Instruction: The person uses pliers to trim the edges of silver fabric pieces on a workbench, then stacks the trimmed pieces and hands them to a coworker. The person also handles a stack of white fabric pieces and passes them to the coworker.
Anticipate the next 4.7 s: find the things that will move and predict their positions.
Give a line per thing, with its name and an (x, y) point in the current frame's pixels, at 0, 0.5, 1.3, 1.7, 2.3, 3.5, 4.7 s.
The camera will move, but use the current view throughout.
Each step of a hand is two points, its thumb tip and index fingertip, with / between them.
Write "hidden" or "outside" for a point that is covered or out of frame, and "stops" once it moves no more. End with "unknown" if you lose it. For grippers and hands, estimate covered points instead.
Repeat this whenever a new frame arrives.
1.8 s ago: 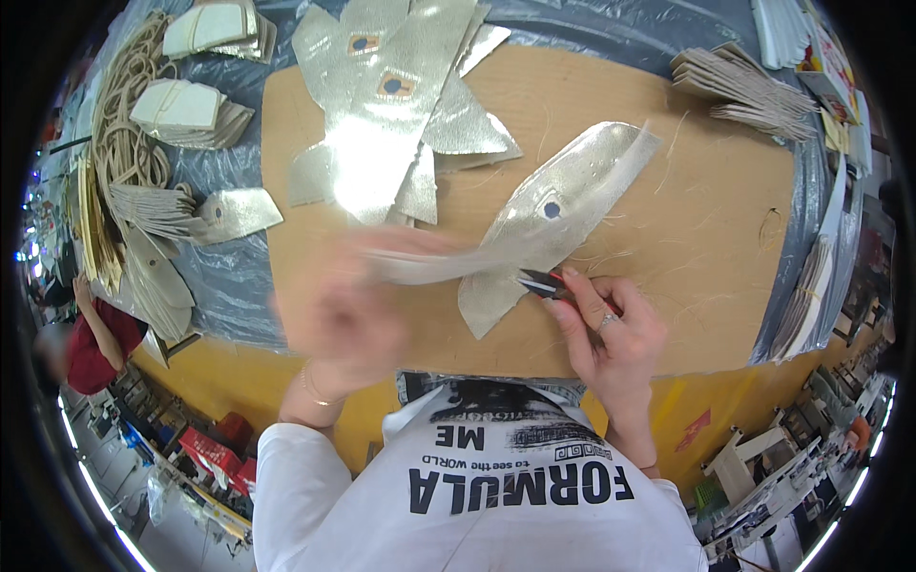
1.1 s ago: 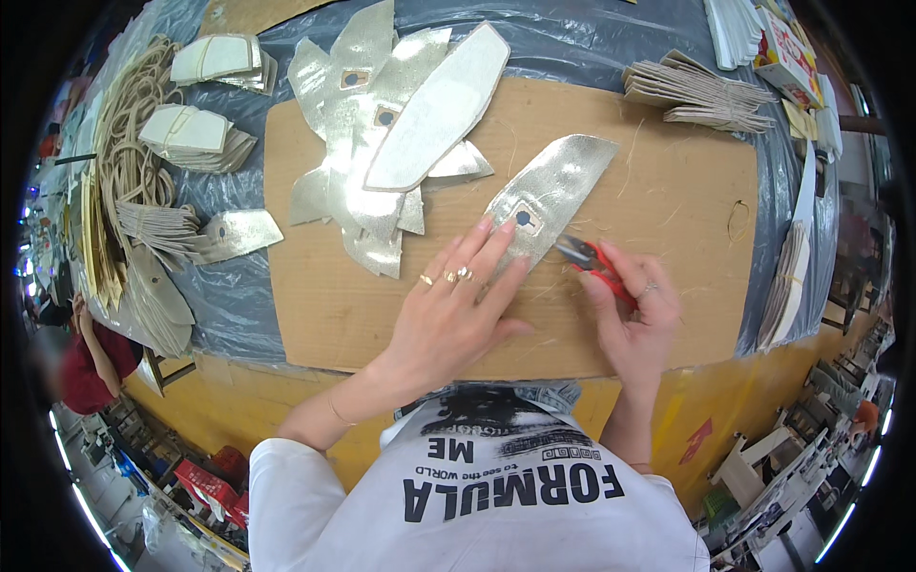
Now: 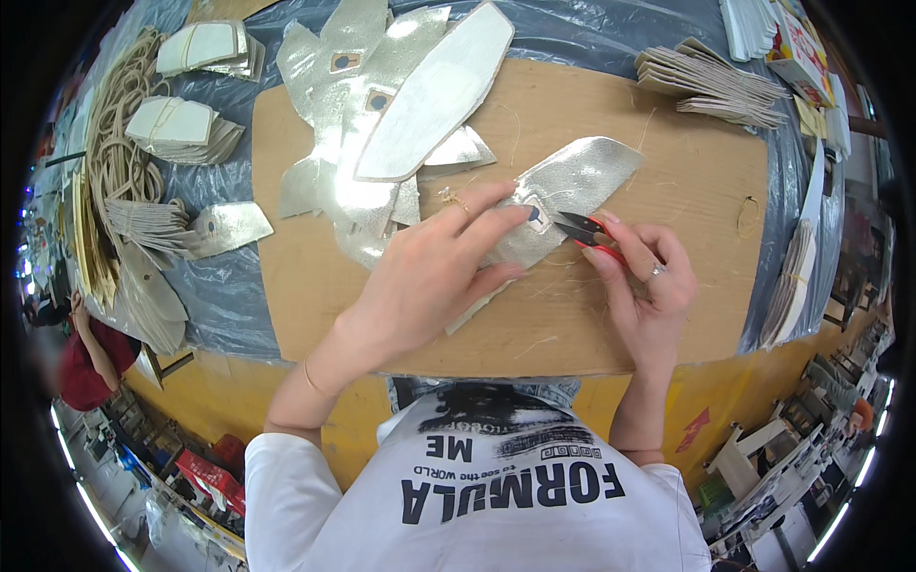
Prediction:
red-handled thread snips: (593, 235) (579, 267) (632, 302) (587, 286) (582, 283) (514, 394) (706, 353)
silver fabric piece with white backing: (548, 204) (562, 236) (567, 243) (563, 239) (557, 243) (556, 233) (614, 255)
left hand: (514, 275)/(518, 218) (512, 307)/(527, 252) (539, 286)/(547, 251) (522, 275)/(531, 262) (506, 259)/(507, 254) (469, 286)/(480, 268) (484, 459)/(470, 371)
right hand: (593, 251)/(605, 214) (580, 286)/(589, 248) (591, 329)/(638, 271) (581, 309)/(604, 264) (573, 302)/(597, 270) (497, 370)/(504, 335) (629, 309)/(618, 318)

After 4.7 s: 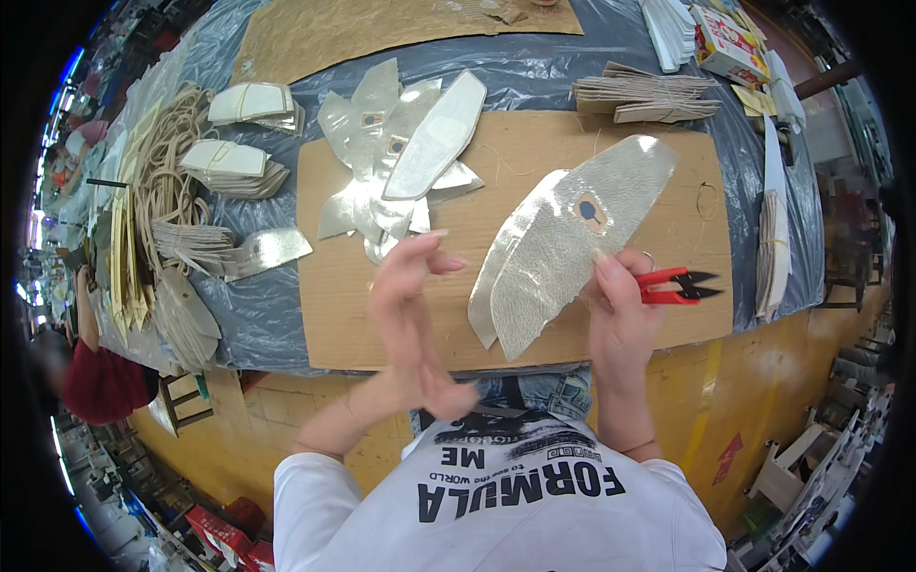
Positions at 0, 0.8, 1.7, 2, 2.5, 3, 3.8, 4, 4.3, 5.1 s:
red-handled thread snips: (673, 286) (615, 294) (639, 314) (575, 351) (517, 379) (593, 262) (604, 280) (579, 290) (603, 288) (565, 278)
silver fabric piece with white backing: (578, 232) (586, 224) (638, 235) (541, 327) (539, 325) (551, 182) (418, 128) stops
silver fabric piece with white backing: (504, 252) (504, 252) (504, 252) (504, 252) (504, 252) (504, 252) (538, 219) (529, 235) stops
left hand: (485, 372)/(467, 291) (534, 315)/(553, 358) (529, 282)/(536, 255) (515, 256)/(525, 230) (517, 250)/(525, 233) (478, 224)/(458, 182) (539, 273)/(534, 263) (516, 267)/(513, 264) (518, 267)/(514, 264) (520, 275)/(515, 262)
right hand: (594, 262)/(590, 276) (547, 249)/(550, 254) (597, 251)/(582, 238) (516, 314)/(526, 273) (526, 306)/(527, 269) (545, 248)/(555, 212) (593, 293)/(603, 261) (583, 306)/(587, 270) (587, 307)/(600, 268) (560, 294)/(572, 264)

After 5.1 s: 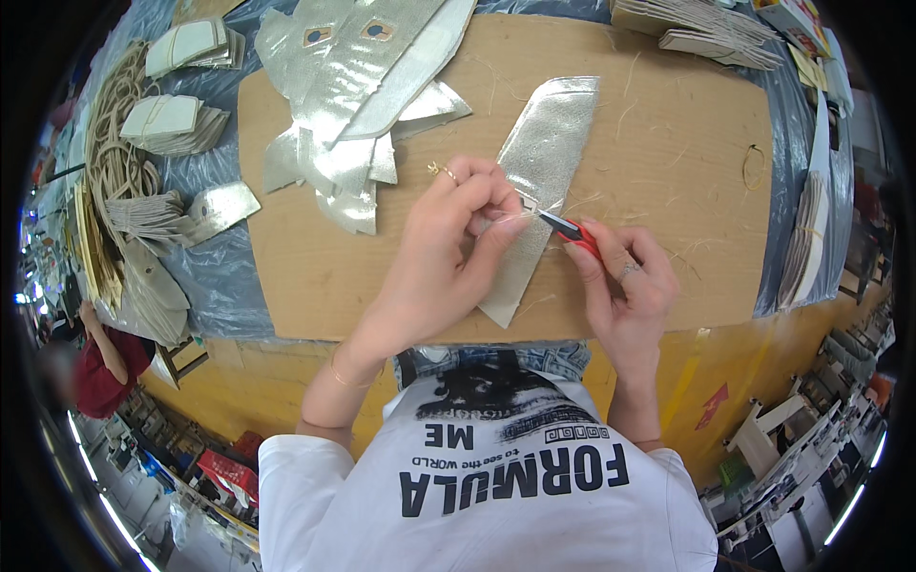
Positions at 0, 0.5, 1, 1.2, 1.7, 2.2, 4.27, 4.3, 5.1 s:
red-handled thread snips: (575, 236) (621, 238) (540, 272) (538, 272) (625, 247) (588, 215) (569, 267) (565, 269) (548, 245)
silver fabric piece with white backing: (538, 186) (531, 189) (530, 180) (400, 192) (364, 88) stops
left hand: (518, 232)/(512, 215) (489, 332)/(511, 302) (463, 224)/(484, 231) (314, 172)/(361, 158) (480, 215)/(480, 167) (526, 198)/(526, 189) (498, 276)/(502, 217) (498, 274)/(502, 218) (449, 226)/(467, 194)
right hand: (567, 254)/(585, 219) (607, 252)/(627, 214) (551, 297)/(557, 260) (545, 294)/(552, 255) (612, 262)/(628, 223) (588, 237)/(602, 193) (576, 286)/(580, 245) (573, 290)/(576, 248) (554, 264)/(560, 232)

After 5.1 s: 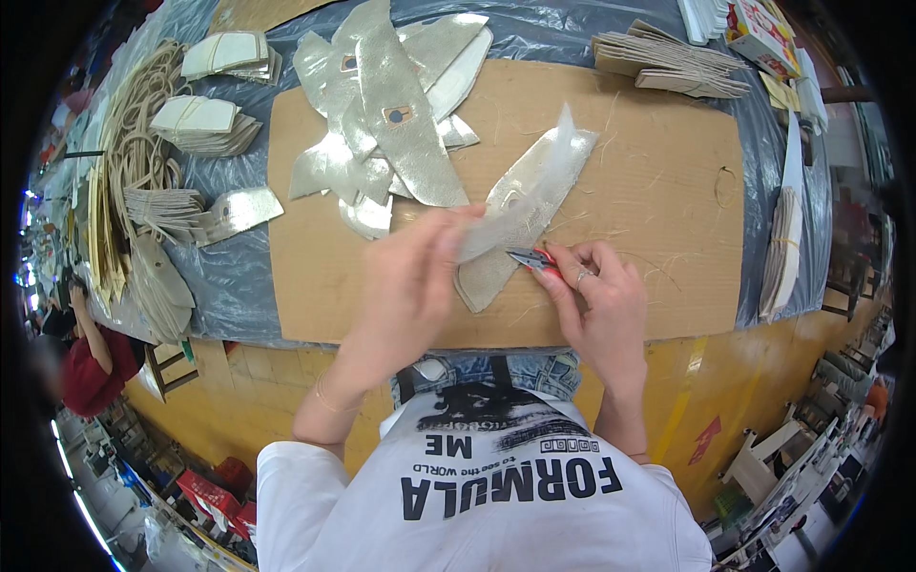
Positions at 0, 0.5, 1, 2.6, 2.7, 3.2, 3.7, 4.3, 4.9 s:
red-handled thread snips: (541, 262) (597, 266) (579, 249) (606, 242) (601, 248) (537, 270) (539, 270) (579, 226) (561, 235)
silver fabric piece with white backing: (522, 207) (427, 79) (427, 79) (427, 79) (427, 79) (427, 79) (427, 79) hidden hidden
silver fabric piece with white backing: (501, 260) (501, 260) (531, 194) (523, 200) (524, 200) (523, 193) (468, 187) (437, 89) (437, 89)
silver fabric piece with white backing: hidden hidden hidden hidden hidden (487, 289) (487, 289) (487, 289) (530, 200)
left hand: (458, 233)/(474, 208) (520, 269)/(529, 219) (524, 260)/(521, 252) (495, 324)/(496, 283) (492, 324)/(494, 286) (458, 259)/(461, 256) (325, 224)/(351, 213) (506, 254)/(491, 219) (514, 255)/(504, 229)
right hand: (547, 279)/(552, 250) (586, 280)/(599, 246) (577, 264)/(586, 231) (593, 256)/(611, 222) (590, 261)/(607, 225) (541, 292)/(548, 254) (535, 289)/(545, 253) (577, 244)/(595, 211) (555, 259)/(574, 215)

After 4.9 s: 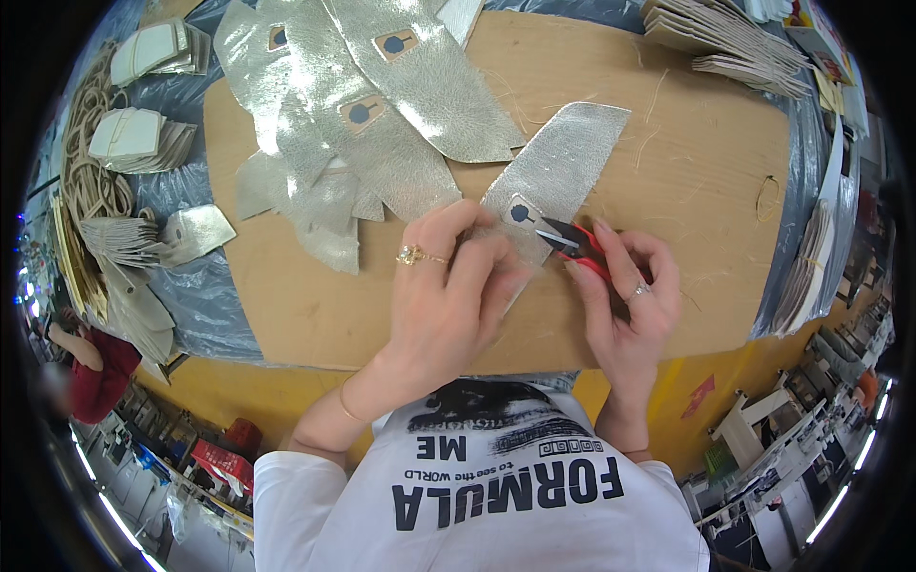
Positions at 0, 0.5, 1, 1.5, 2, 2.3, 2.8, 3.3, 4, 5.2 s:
red-handled thread snips: (575, 245) (578, 251) (638, 253) (636, 260) (566, 319) (542, 293) (571, 297) (613, 274) (565, 266) (676, 261)
silver fabric piece with white backing: (538, 197) (544, 211) (538, 218) (539, 210) (540, 202) (541, 194) (403, 66) stops
silver fabric piece with white backing: hidden hidden hidden hidden hidden (479, 320) (479, 320) (549, 195) (533, 210) (530, 214)
left hand: (517, 270)/(505, 245) (513, 275)/(517, 256) (485, 329)/(454, 320) (501, 327)/(493, 299) (479, 294)/(471, 284) (471, 286)/(468, 277) (350, 215)/(308, 197) (508, 251)/(508, 238) (492, 274)/(509, 249) (498, 309)/(484, 278)
right hand: (565, 271)/(594, 223) (567, 283)/(591, 235) (618, 272)/(653, 233) (615, 273)/(649, 237) (557, 341)/(575, 294) (540, 311)/(551, 272) (570, 309)/(586, 271) (604, 291)/(627, 251) (569, 294)/(581, 251) (655, 267)/(682, 236)

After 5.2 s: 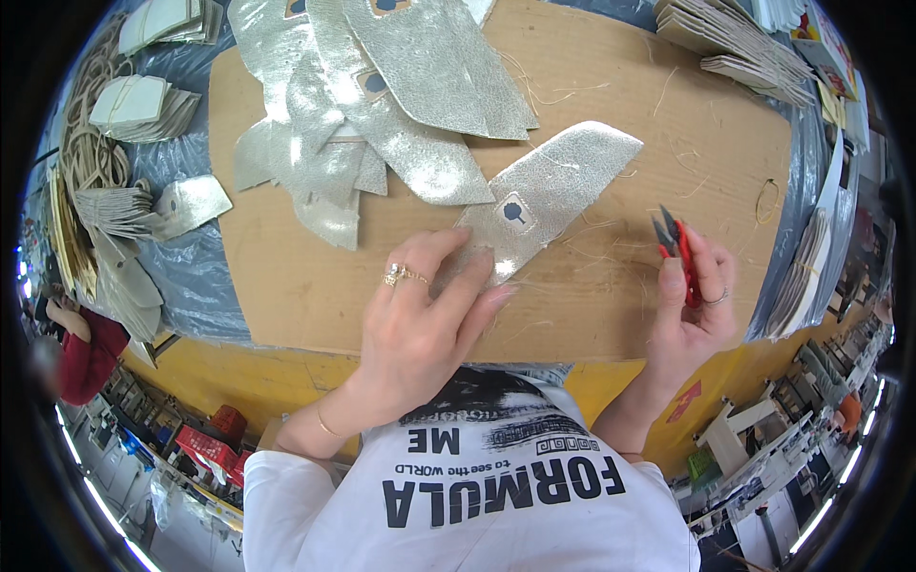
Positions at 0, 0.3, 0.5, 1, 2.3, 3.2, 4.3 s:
red-handled thread snips: (677, 255) (608, 292) (557, 313) (592, 297) (562, 252) (736, 204) (736, 204)
silver fabric piece with white backing: (532, 200) (533, 199) (532, 198) (520, 300) (419, 107) (419, 107) hidden
silver fabric piece with white backing: hidden hidden hidden (552, 203) (532, 193) (536, 224) (445, 107)
left hand: (496, 296)/(484, 262) (487, 273)/(477, 262) (491, 249)/(479, 242) (341, 304)/(342, 286) (507, 278)/(504, 256) (526, 274)/(501, 218) (440, 105)/(284, 14)
right hand: (655, 261)/(683, 231) (596, 315)/(617, 273) (557, 333)/(565, 289) (534, 300)/(545, 263) (551, 270)/(568, 234) (578, 201)/(607, 189) (649, 114)/(670, 112)

